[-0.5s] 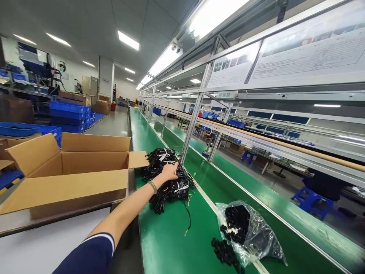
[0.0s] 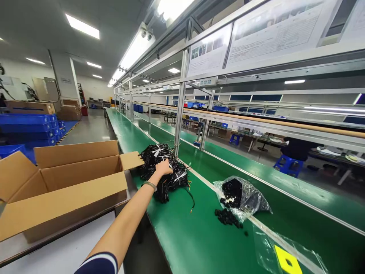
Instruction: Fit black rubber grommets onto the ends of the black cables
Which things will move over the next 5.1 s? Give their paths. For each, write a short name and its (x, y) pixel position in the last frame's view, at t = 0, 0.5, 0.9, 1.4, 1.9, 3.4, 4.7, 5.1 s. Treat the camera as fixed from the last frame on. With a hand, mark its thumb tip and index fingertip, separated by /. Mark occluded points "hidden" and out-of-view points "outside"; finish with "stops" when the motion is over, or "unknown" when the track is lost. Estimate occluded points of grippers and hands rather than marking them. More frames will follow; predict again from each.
tied bundle of black cables: (165, 166) (169, 162) outside outside hidden hidden outside outside
black rubber grommet: hidden hidden hidden hidden hidden hidden (284, 257) outside
left hand: (173, 173)/(168, 162) (170, 168)/(167, 156) outside (255, 256)/(259, 255) (253, 240)/(249, 245) (244, 227)/(244, 230) (282, 255)/(287, 257) outside

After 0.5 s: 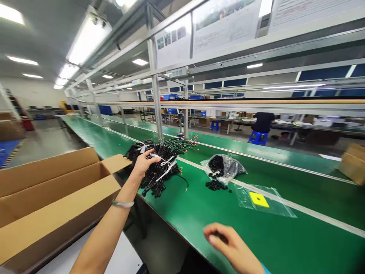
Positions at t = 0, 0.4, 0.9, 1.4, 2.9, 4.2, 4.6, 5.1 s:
tied bundle of black cables: (157, 155) (279, 223) (330, 268) hidden hidden (341, 268) (335, 261) (339, 264)
black rubber grommet: hidden hidden hidden hidden hidden (255, 198) (263, 212) (264, 214)
left hand: (159, 158)/(154, 150) (265, 253)/(250, 198) (238, 205)/(241, 203) (236, 196)/(234, 200) (229, 190)/(229, 193) (254, 198)/(257, 198) (266, 210)/(265, 213) (268, 213)/(267, 216)
right hand: (206, 235)/(202, 235) (272, 220)/(277, 190) outside/(334, 258) unknown

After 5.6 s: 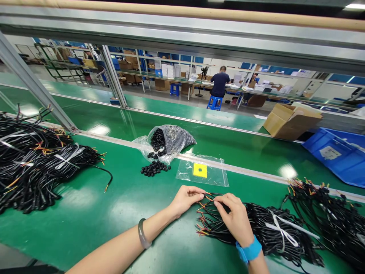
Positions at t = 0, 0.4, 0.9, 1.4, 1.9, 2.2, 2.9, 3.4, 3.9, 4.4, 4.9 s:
tied bundle of black cables: (258, 231) (254, 231) (249, 227) stops
black rubber grommet: (204, 195) (209, 204) (202, 201) (201, 203) (202, 203) (204, 204) (205, 207) (204, 202) (205, 205) (204, 207) (204, 209)
left hand: (207, 196)/(207, 194) (208, 205)/(209, 202) (205, 203)/(205, 199) (205, 202)/(203, 202) (206, 206)/(205, 201) (207, 208)/(207, 204) (207, 209)/(210, 207) (209, 208)/(208, 200) (208, 209)/(207, 205) (207, 210)/(208, 211) (206, 210)/(208, 213)
right hand: (216, 201)/(213, 203) (212, 203)/(210, 209) (212, 205)/(210, 206) (211, 206)/(208, 208) (211, 206)/(207, 208) (211, 205)/(207, 210) (210, 206)/(206, 212) (212, 204)/(208, 207) (212, 206)/(208, 212) (211, 208)/(207, 212) (210, 209)/(206, 214)

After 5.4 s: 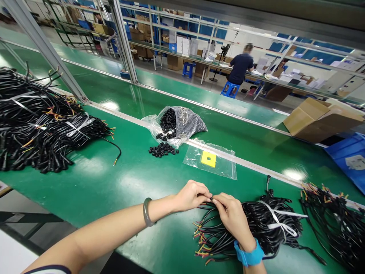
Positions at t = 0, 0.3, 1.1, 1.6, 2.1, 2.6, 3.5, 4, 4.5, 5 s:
black rubber grommet: (212, 199) (212, 198) (214, 197) (219, 191) (207, 203) stops
black rubber grommet: hidden hidden hidden hidden (178, 150) (191, 161) (204, 159) (204, 165) (202, 178) (202, 179)
left hand: (211, 199)/(213, 201) (212, 199)/(215, 199) (214, 199)/(216, 197) (185, 159)/(187, 156) (177, 153)/(179, 151) (192, 165)/(194, 161) (204, 161)/(202, 164) (205, 166)/(206, 164) (204, 177)/(204, 176) (204, 179)/(203, 176)
right hand: (214, 199)/(208, 202) (215, 198)/(210, 203) (216, 198)/(212, 201) (219, 197)/(217, 192) (223, 198)/(220, 186) (212, 198)/(210, 202) (219, 192)/(213, 193) (222, 189)/(219, 188) (220, 192)/(218, 190) (218, 193)/(215, 190)

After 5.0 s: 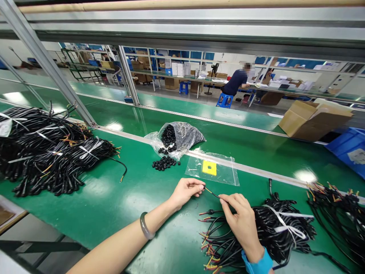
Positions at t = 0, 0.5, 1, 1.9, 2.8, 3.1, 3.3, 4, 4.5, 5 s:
black rubber grommet: (204, 187) (208, 195) (210, 198) (214, 204) (214, 204) (214, 205) (214, 206) (215, 204) (216, 204) (218, 197)
left hand: (206, 187)/(206, 185) (211, 198)/(210, 192) (213, 201)/(211, 198) (215, 206)/(214, 205) (214, 206)/(215, 208) (215, 207)/(215, 209) (215, 208)/(216, 210) (216, 207)/(215, 206) (217, 208)/(217, 206) (179, 167)/(184, 163)
right hand: (222, 200)/(218, 198) (219, 202)/(218, 201) (219, 202)/(215, 201) (219, 204)/(215, 209) (217, 205)/(214, 212) (217, 205)/(215, 213) (216, 205)/(214, 212) (218, 205)/(213, 208) (218, 205)/(214, 209) (222, 201)/(219, 200)

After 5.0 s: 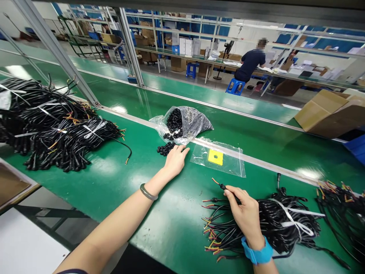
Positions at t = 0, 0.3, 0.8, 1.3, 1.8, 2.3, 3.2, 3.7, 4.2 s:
tied bundle of black cables: (267, 225) (268, 225) (266, 223) (269, 225) (261, 225) (256, 219) (255, 218) (266, 224) (266, 224)
black rubber grommet: (222, 186) (220, 188) (213, 195) hidden hidden hidden hidden hidden hidden
black rubber grommet: hidden hidden (190, 149) (202, 162) (212, 156) (213, 154) (211, 155) (210, 176) (210, 179)
left hand: (184, 154)/(189, 150) (183, 153)/(184, 153) (188, 152)/(191, 150) (201, 163)/(204, 162) (209, 158)/(214, 158) (211, 154)/(211, 154) (213, 157)/(214, 155) (211, 175)/(213, 176) (211, 177)/(212, 178)
right hand: (227, 191)/(223, 189) (225, 191)/(221, 189) (223, 202)/(222, 206) (227, 191)/(222, 189) (227, 188)/(223, 187) (225, 187)/(221, 185) (225, 186)/(222, 185) (226, 189)/(222, 189) (225, 192)/(220, 187)

